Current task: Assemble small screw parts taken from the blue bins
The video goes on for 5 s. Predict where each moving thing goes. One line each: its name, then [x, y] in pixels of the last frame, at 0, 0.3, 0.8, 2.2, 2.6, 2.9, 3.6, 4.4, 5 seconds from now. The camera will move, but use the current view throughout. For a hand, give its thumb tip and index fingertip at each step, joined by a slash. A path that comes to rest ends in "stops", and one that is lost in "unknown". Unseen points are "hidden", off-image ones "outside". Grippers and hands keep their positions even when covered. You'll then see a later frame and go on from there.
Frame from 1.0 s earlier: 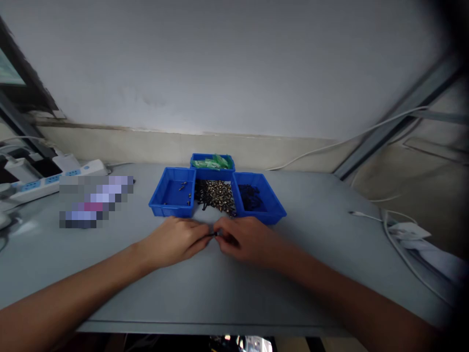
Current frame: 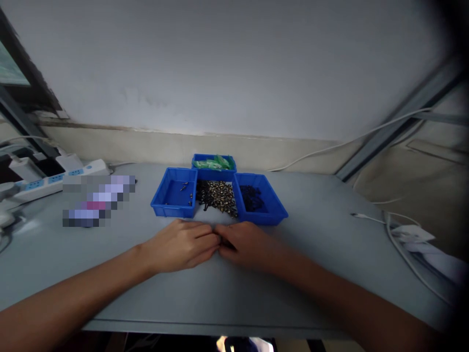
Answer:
left hand: [214, 248]/[212, 247] [214, 247]/[215, 245] [210, 238]/[205, 238] [208, 234]/[203, 235] [208, 237]/[208, 240] [209, 234]/[204, 233] [207, 231]/[203, 229] [207, 234]/[207, 233] [208, 236]/[212, 235]
right hand: [221, 246]/[222, 247] [221, 247]/[223, 250] [223, 236]/[226, 239] [221, 236]/[225, 238] [221, 241]/[218, 234] [227, 225]/[223, 225] [229, 233]/[223, 235] [220, 240]/[219, 241] [219, 234]/[220, 238]

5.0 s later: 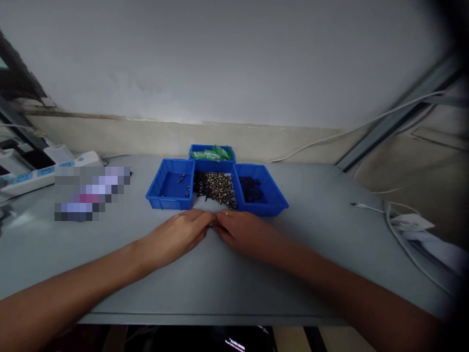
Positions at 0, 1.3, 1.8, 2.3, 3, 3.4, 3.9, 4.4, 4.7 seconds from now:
left hand: [206, 229]/[210, 227] [206, 230]/[201, 230] [208, 232]/[202, 232] [206, 236]/[204, 236] [208, 234]/[205, 234] [209, 233]/[206, 233] [206, 232]/[201, 233] stops

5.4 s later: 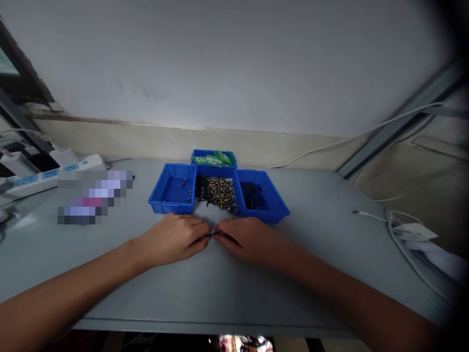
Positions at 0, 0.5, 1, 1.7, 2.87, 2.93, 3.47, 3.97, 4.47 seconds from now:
left hand: [207, 240]/[202, 241] [207, 239]/[202, 240] [206, 238]/[200, 239] [207, 240]/[201, 240] [207, 237]/[202, 239] [207, 237]/[201, 239] [206, 230]/[200, 234] [210, 235]/[211, 232] [207, 236]/[207, 237]

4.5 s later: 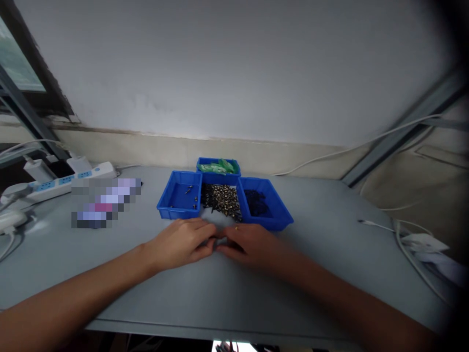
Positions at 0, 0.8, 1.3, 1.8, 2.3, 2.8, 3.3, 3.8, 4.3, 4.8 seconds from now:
left hand: [212, 242]/[212, 243] [217, 247]/[220, 242] [210, 246]/[211, 245] [209, 240]/[208, 240] [217, 245]/[226, 236] [215, 245]/[211, 247] [214, 243]/[209, 245] [217, 244]/[215, 237] [211, 242]/[206, 242] [210, 245]/[206, 247]
right hand: [220, 247]/[223, 246] [224, 242]/[225, 249] [224, 240]/[229, 248] [225, 240]/[226, 244] [225, 239]/[222, 245] [227, 241]/[231, 249] stops

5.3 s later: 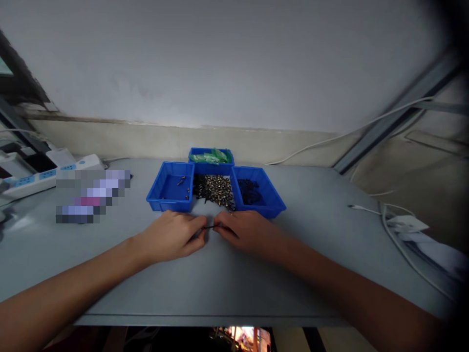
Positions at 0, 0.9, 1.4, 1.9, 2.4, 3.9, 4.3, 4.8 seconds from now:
left hand: [203, 233]/[200, 232] [210, 235]/[207, 234] [206, 235]/[200, 239] [207, 231]/[205, 230] [211, 240]/[214, 234] [208, 235]/[204, 235] [206, 230]/[202, 230] [210, 234]/[209, 230]
right hand: [219, 229]/[219, 228] [217, 232]/[219, 236] [216, 234]/[217, 234] [219, 231]/[220, 232] [219, 235]/[219, 238] [219, 232]/[216, 226] [219, 226]/[215, 224] [217, 232]/[214, 235]

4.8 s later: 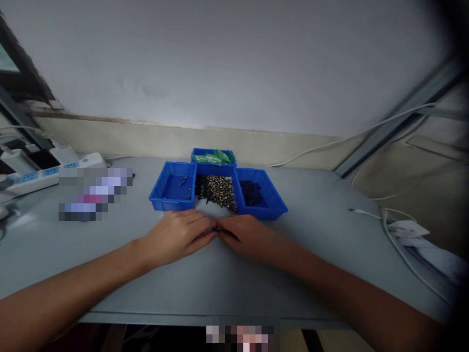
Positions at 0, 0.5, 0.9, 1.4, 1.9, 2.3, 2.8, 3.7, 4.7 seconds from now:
left hand: [213, 235]/[211, 231] [210, 233]/[207, 232] [209, 236]/[207, 235] [208, 227]/[204, 229] [206, 227]/[199, 229] [208, 229]/[200, 231] [208, 229]/[200, 231] [209, 229]/[200, 233] [207, 233]/[205, 234]

